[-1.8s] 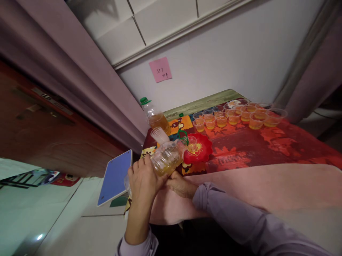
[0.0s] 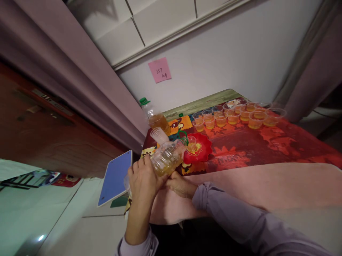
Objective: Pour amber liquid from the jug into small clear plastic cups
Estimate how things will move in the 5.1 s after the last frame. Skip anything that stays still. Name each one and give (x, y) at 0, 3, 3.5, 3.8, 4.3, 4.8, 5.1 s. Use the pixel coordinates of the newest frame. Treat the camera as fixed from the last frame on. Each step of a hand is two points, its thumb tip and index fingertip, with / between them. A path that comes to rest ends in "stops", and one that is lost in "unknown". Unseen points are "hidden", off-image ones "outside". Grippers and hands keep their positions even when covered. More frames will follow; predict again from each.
open clear jug with green handle: (161, 162) (143, 161) (145, 161) stops
small clear plastic cup: (191, 144) (239, 121) stops
small clear plastic cup: hidden hidden hidden hidden (157, 137) (159, 135) (156, 121)
left hand: (163, 171)/(151, 160) (154, 169)/(142, 163) (154, 171)/(143, 164) unknown
right hand: (156, 185)/(156, 172) (235, 122)/(241, 109) (231, 121)/(233, 112) (173, 134)/(170, 131) (160, 137)/(161, 139) (161, 137)/(160, 137) (160, 124)/(162, 125)

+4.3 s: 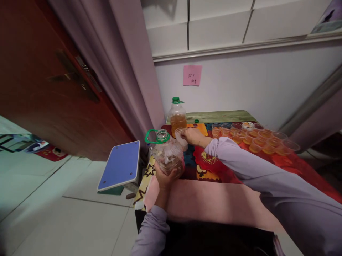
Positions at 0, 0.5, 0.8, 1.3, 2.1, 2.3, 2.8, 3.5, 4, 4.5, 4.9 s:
open clear jug with green handle: (168, 155) (169, 155) (168, 155) (168, 154) (166, 154) (166, 154) (180, 152) (182, 158) (184, 157) stops
small clear plastic cup: (181, 135) (183, 134) (192, 121) (211, 152) stops
left hand: (176, 169)/(160, 158) (176, 169)/(160, 158) (176, 169)/(160, 157) (175, 168)/(160, 158) (175, 167)/(160, 159) (174, 167)/(161, 159) (183, 166)/(168, 151) (184, 168)/(172, 152) (185, 166)/(176, 150) stops
right hand: (184, 136)/(183, 138) (184, 136)/(183, 136) (196, 125)/(195, 126) (215, 154)/(213, 155) (180, 166)/(182, 154) (178, 168)/(179, 156) (181, 168)/(178, 158) (186, 170)/(176, 165) (188, 167)/(177, 163) stops

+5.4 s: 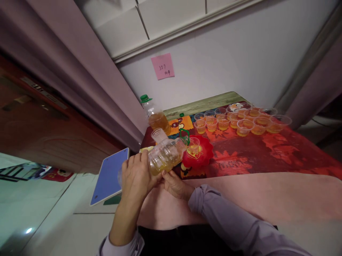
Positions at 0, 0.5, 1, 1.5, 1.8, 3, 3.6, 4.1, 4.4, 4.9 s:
open clear jug with green handle: (158, 159) (158, 158) (158, 159) (139, 154) (143, 159) (145, 155) (145, 154) (145, 154) (145, 155) (149, 153)
small clear plastic cup: (194, 146) (194, 146) (194, 146) (194, 146) (194, 146) (189, 146) (227, 129) (227, 129) (230, 131) (230, 131)
left hand: (160, 171)/(147, 154) (161, 170)/(148, 154) (161, 170)/(147, 154) (148, 165)/(137, 162) (155, 169)/(140, 165) (156, 165)/(142, 162) stops
right hand: (161, 172)/(153, 168) (161, 171)/(153, 168) (161, 172)/(154, 168) (160, 170)/(160, 158) (159, 171)/(161, 159) (187, 147)/(191, 136) (223, 130)/(231, 122) (225, 130)/(231, 120) (227, 131)/(231, 119) (163, 138)/(160, 134)

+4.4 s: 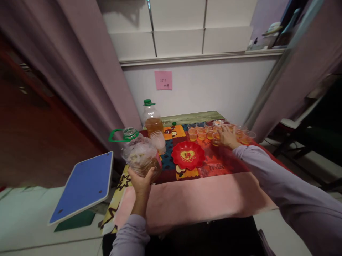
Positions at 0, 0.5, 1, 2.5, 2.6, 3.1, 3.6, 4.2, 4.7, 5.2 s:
open clear jug with green handle: (142, 156) (145, 155) (146, 155) (143, 157) (142, 156) (140, 158) (155, 159) (158, 160) stops
small clear plastic cup: hidden (159, 141) (160, 139) (188, 150) stops
left hand: (153, 167)/(137, 164) (153, 168)/(137, 165) (155, 169)/(138, 164) (153, 167)/(137, 165) (153, 168)/(137, 165) (153, 167)/(134, 164) (154, 173)/(142, 156) (155, 171)/(149, 153) stops
right hand: (215, 140)/(217, 131) (164, 140)/(160, 137) (162, 137)/(162, 138) (173, 154)/(170, 150) (162, 162)/(162, 153) (154, 171)/(156, 160) (155, 174)/(151, 165) (159, 174)/(152, 168) (160, 173)/(152, 167) (161, 171)/(153, 167)

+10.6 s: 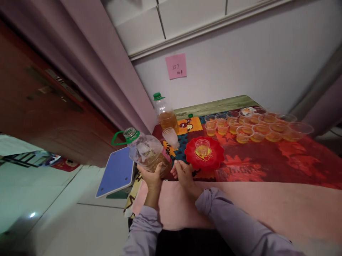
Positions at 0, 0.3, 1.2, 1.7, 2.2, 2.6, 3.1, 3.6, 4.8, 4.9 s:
open clear jug with green handle: (148, 154) (151, 154) (152, 149) (152, 149) (152, 149) (151, 149) (152, 150) (152, 149) (155, 151) (155, 151)
small clear plastic cup: (202, 148) (202, 148) (200, 147) (225, 131) (228, 134) (229, 134) (229, 135) (229, 135) hidden hidden
red flower-shaped plate: (204, 152) (204, 152) (204, 152) (204, 152) (204, 152) (204, 152) (204, 152) (203, 151) (195, 156) (195, 156)
right hand: (175, 159)/(174, 170) (167, 174)/(169, 178) (196, 150)/(201, 140) (217, 129)/(227, 123) (222, 134)/(232, 125) (222, 133)/(233, 125) (219, 148)/(221, 143) (219, 148)/(219, 154) (172, 137)/(172, 137) (173, 136)/(174, 138)

